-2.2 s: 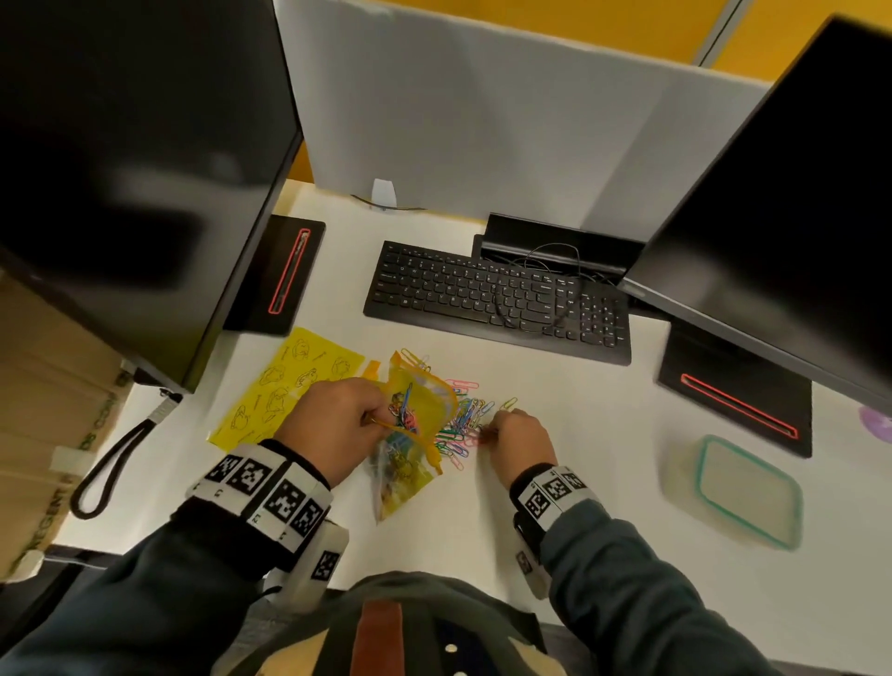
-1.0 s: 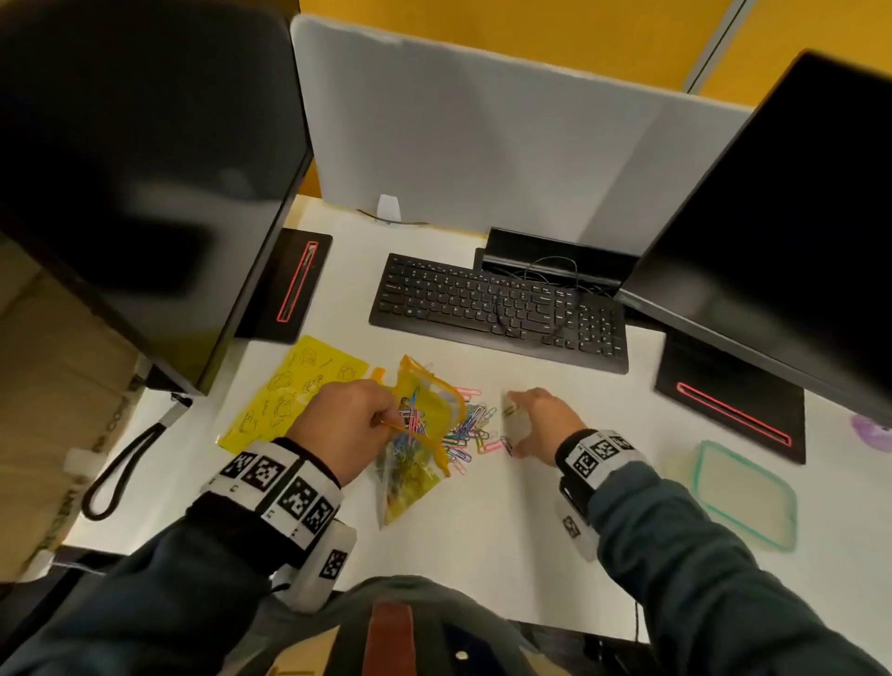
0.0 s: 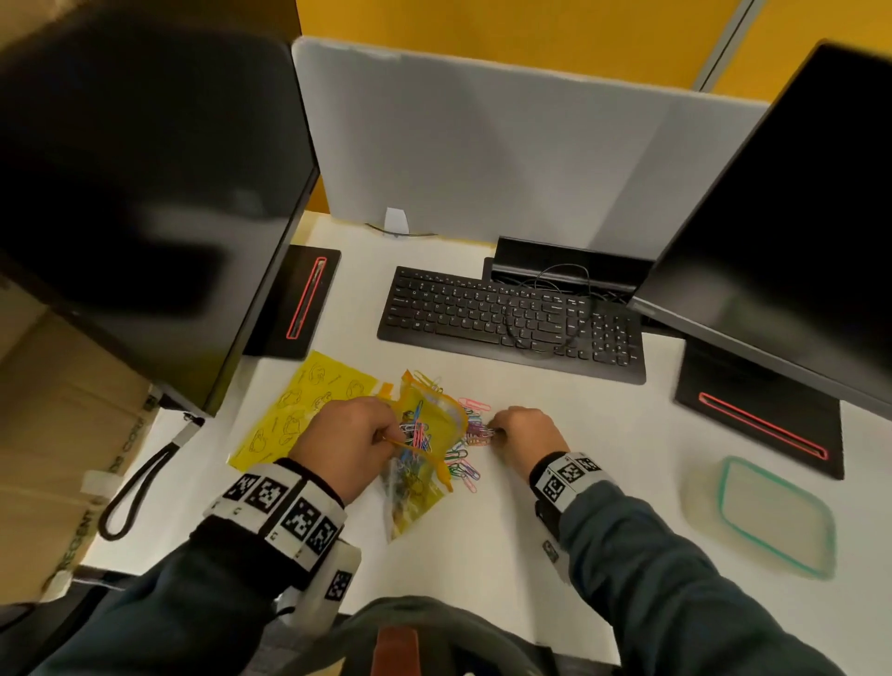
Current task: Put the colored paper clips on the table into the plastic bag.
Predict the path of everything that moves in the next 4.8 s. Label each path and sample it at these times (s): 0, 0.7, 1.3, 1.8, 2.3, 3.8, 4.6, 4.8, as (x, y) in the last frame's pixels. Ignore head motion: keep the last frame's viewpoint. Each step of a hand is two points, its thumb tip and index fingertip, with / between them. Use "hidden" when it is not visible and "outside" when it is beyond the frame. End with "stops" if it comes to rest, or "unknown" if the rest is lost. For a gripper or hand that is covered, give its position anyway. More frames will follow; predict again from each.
yellow zip bag containing paper clips: (424, 446) (426, 444) (572, 451) (587, 496) (584, 502) (355, 335) (393, 420) (405, 434)
left hand: (394, 443)/(403, 438) (407, 429)/(414, 425) (402, 414)/(415, 380) (413, 417)/(436, 383) (419, 420)/(416, 416) (319, 340)/(343, 334) (358, 402)/(381, 398) (378, 418)/(393, 413)
right hand: (499, 429)/(488, 425) (442, 391)/(438, 369) (611, 430)/(611, 406) (628, 482)/(621, 461) (619, 481)/(609, 457) (384, 537)/(366, 502) (476, 411)/(464, 402) (433, 363)/(425, 352)

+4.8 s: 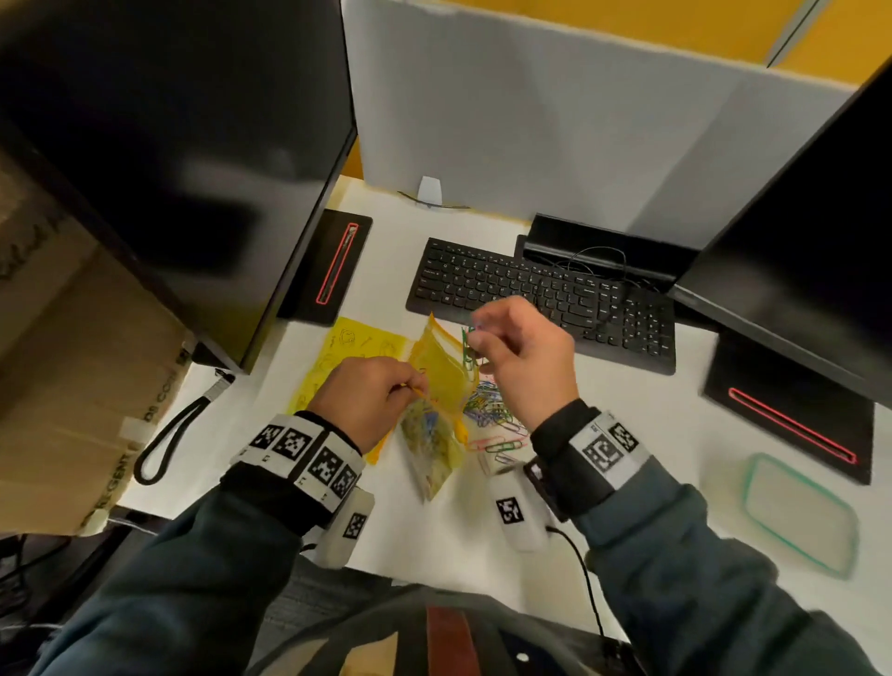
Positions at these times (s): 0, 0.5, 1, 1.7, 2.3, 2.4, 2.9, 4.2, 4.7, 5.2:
yellow zip bag containing paper clips: (438, 404) (435, 409) (434, 409) (432, 409) (434, 411) (434, 410) (449, 421) (456, 421) (408, 397) (390, 423)
bunch of colored paper clips: (491, 411) (491, 413) (492, 412) (491, 416) (479, 422) (481, 421) (527, 446) (527, 446) (527, 446) (514, 427)
left hand: (413, 387)/(427, 383) (408, 401)/(422, 396) (407, 402)/(422, 397) (402, 405)/(412, 399) (403, 405)/(413, 400) (402, 406)/(413, 399) (431, 395)/(443, 392) (428, 400)/(440, 397) (373, 379)/(386, 373) (356, 404)/(369, 398)
right hand: (472, 336)/(469, 324) (493, 467)/(497, 407) (527, 420)/(514, 411) (494, 429)/(502, 352) (514, 416)/(499, 405) (518, 415)/(504, 409) (484, 385)/(465, 382) (507, 365)/(498, 356) (474, 380)/(453, 359) (475, 440)/(469, 432)

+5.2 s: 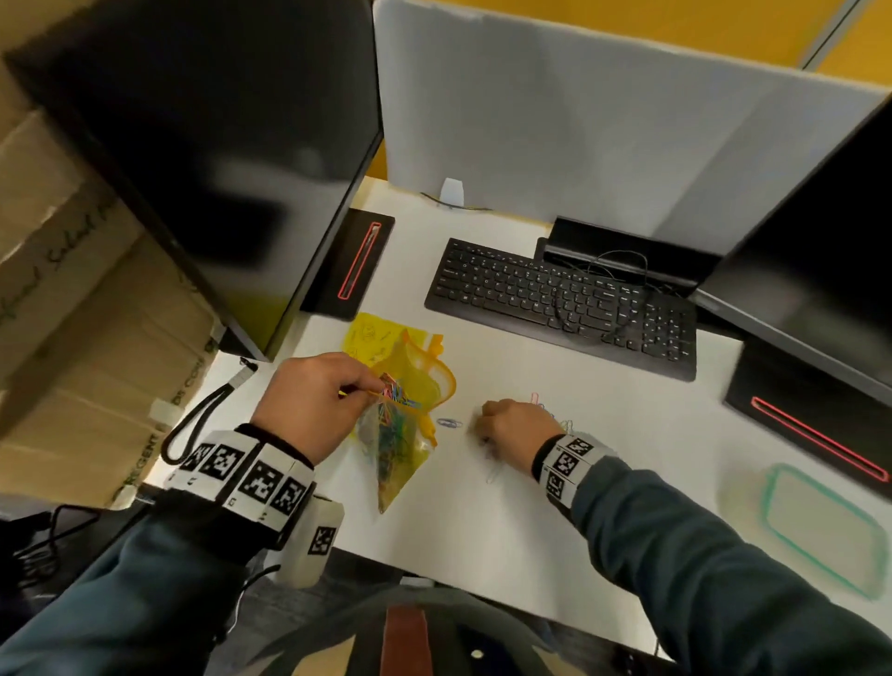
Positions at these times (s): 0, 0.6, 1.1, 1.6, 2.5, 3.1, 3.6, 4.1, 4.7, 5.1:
yellow zip bag containing paper clips: (404, 414) (445, 400) (450, 411) (462, 413) (454, 419) (466, 413) (459, 412) stops
bunch of colored paper clips: (527, 422) (569, 434) (563, 434) (540, 446) (520, 454) (536, 453) (543, 445) (533, 441) (539, 461) (532, 451)
left hand: (372, 394)/(385, 388) (412, 377)/(426, 373) (421, 384)/(434, 382) (436, 396)/(447, 393) (450, 385)/(459, 368) (457, 394)/(465, 374) (445, 401)/(461, 363) stops
right hand: (488, 437)/(482, 429) (481, 456)/(456, 427) (549, 496)/(529, 481) (538, 453)/(525, 439) (472, 378)/(467, 366) (545, 470)/(557, 435) (581, 430)/(561, 413) (528, 373)/(534, 339) (561, 499)/(550, 450) (566, 445)/(559, 429)

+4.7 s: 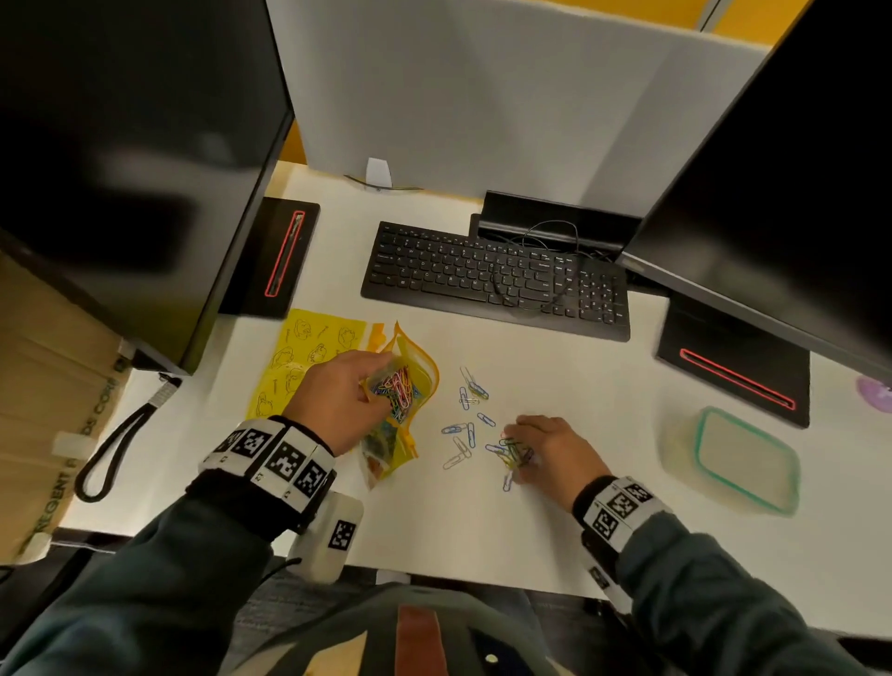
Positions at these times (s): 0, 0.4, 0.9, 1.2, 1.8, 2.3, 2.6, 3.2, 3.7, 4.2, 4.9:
bunch of colored paper clips: (491, 438) (483, 429) (481, 430) (471, 435) (454, 431) (477, 437) (476, 429) (484, 429) (468, 418) (469, 423) (444, 449)
right hand: (516, 470)/(502, 425) (516, 418)/(509, 403) (517, 421)/(506, 417) (447, 360)/(442, 347) (445, 447)/(439, 403) (489, 411)/(470, 405) (438, 339)/(421, 329) (495, 445)/(494, 403) (493, 406)/(482, 403) (459, 348)/(455, 337) (466, 448)/(457, 443)

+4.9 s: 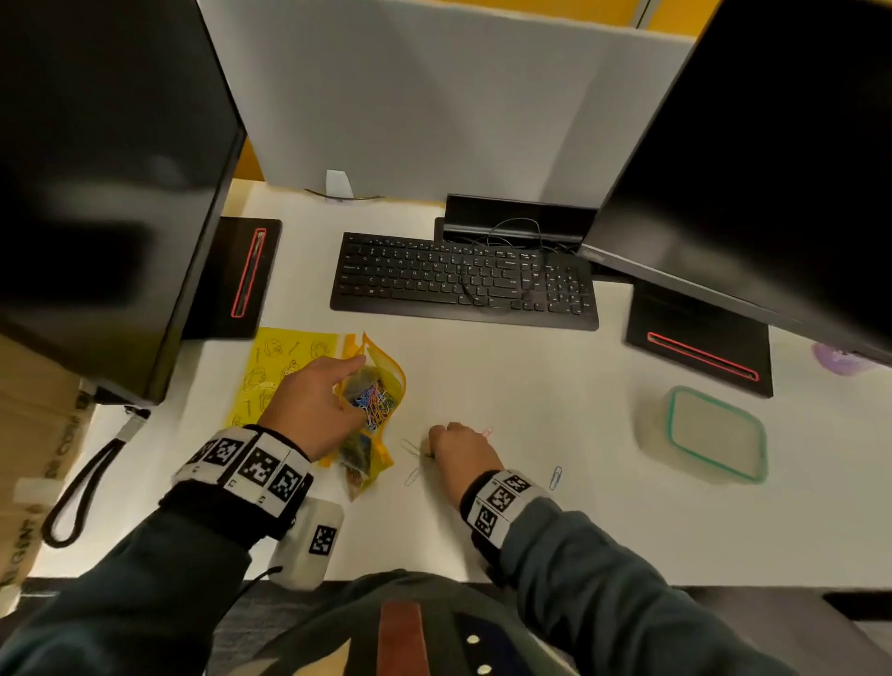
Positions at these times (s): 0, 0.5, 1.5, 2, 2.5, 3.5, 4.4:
bunch of colored paper clips: (425, 453) (420, 451) (420, 451) (483, 426) (462, 426) (423, 428) (416, 449)
left hand: (359, 411)/(365, 355) (356, 412)/(361, 355) (353, 411)/(357, 356) (357, 411)/(360, 355) (342, 412)/(344, 357) stops
right hand: (447, 449)/(439, 446) (418, 367)/(415, 357) (535, 510)/(547, 496) (515, 410)/(510, 410) (503, 418)/(490, 411) (452, 406)/(427, 402) (405, 478)/(425, 452)

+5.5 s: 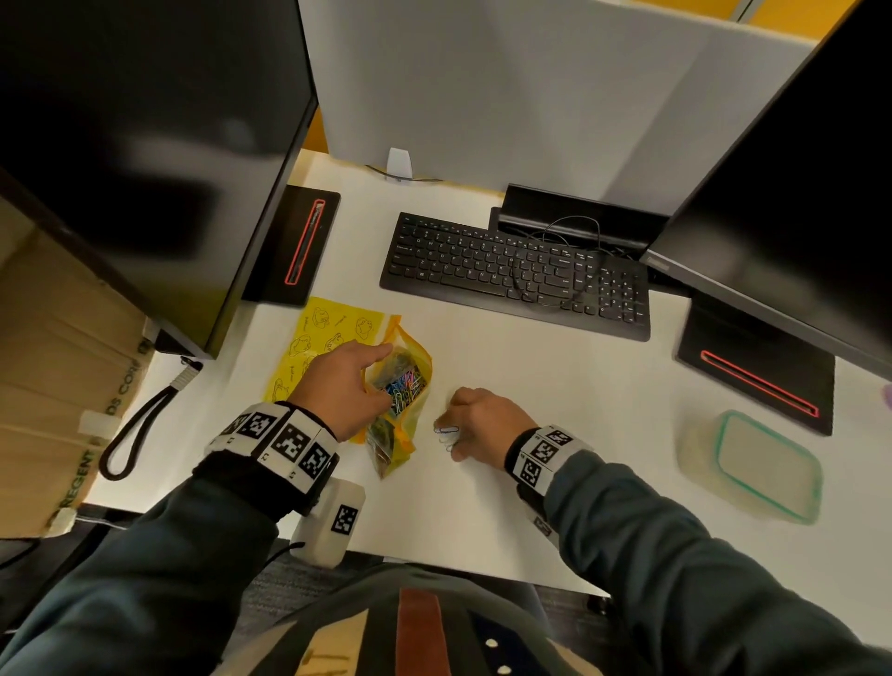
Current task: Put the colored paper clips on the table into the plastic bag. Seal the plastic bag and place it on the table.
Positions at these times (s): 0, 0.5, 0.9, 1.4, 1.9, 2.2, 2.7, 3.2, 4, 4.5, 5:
yellow zip bag containing paper clips: (399, 394) (398, 395) (397, 396) (398, 395) (401, 396) (402, 398) (401, 398) (402, 398) (403, 399) (444, 374) (498, 337)
bunch of colored paper clips: (447, 435) (469, 442) (457, 444) (448, 439) (452, 447) (482, 419) (478, 462) (480, 467) (418, 363) hidden hidden
left hand: (383, 395)/(389, 345) (381, 397)/(391, 346) (381, 397)/(390, 345) (381, 395)/(391, 343) (387, 395)/(396, 345) (388, 396)/(400, 348) (384, 398)/(397, 349) (387, 398)/(399, 348) (395, 398)/(404, 342) (439, 371)/(420, 313) (479, 375)/(499, 326)
right hand: (455, 454)/(436, 421) (490, 445)/(453, 417) (474, 442)/(456, 431) (473, 433)/(455, 427) (484, 447)/(464, 439) (500, 423)/(487, 420) (507, 447)/(474, 444) (508, 456)/(478, 439) (424, 367)/(427, 361) (446, 395)/(482, 399) (546, 345)/(532, 344)

